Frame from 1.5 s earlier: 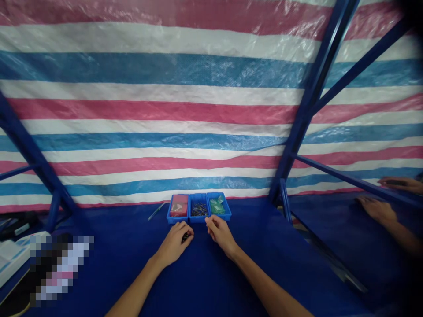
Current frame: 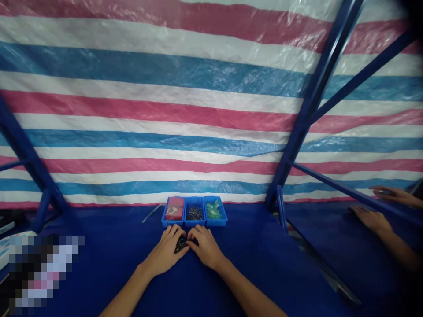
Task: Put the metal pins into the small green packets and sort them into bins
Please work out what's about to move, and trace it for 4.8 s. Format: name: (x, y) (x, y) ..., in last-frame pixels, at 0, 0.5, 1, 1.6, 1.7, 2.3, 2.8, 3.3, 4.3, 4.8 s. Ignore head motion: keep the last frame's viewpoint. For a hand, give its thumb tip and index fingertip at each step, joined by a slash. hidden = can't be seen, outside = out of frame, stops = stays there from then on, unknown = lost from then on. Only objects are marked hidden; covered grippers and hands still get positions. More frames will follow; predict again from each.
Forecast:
thin metal pin: hidden (190, 238) (193, 228) (195, 229) (194, 231) (200, 219) (194, 228) (201, 217) hidden hidden
right hand: (189, 242)/(189, 241) (193, 234)/(194, 237) (196, 228)/(194, 231) (194, 230)/(200, 236) (194, 232)/(199, 236) (203, 220)/(201, 230) (199, 230)/(199, 234) (203, 220)/(202, 227) (191, 235)/(190, 233) (193, 237)/(191, 240)

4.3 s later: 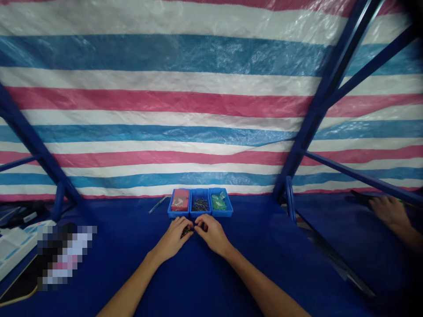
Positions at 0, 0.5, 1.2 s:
thin metal pin: hidden (194, 228) (197, 219)

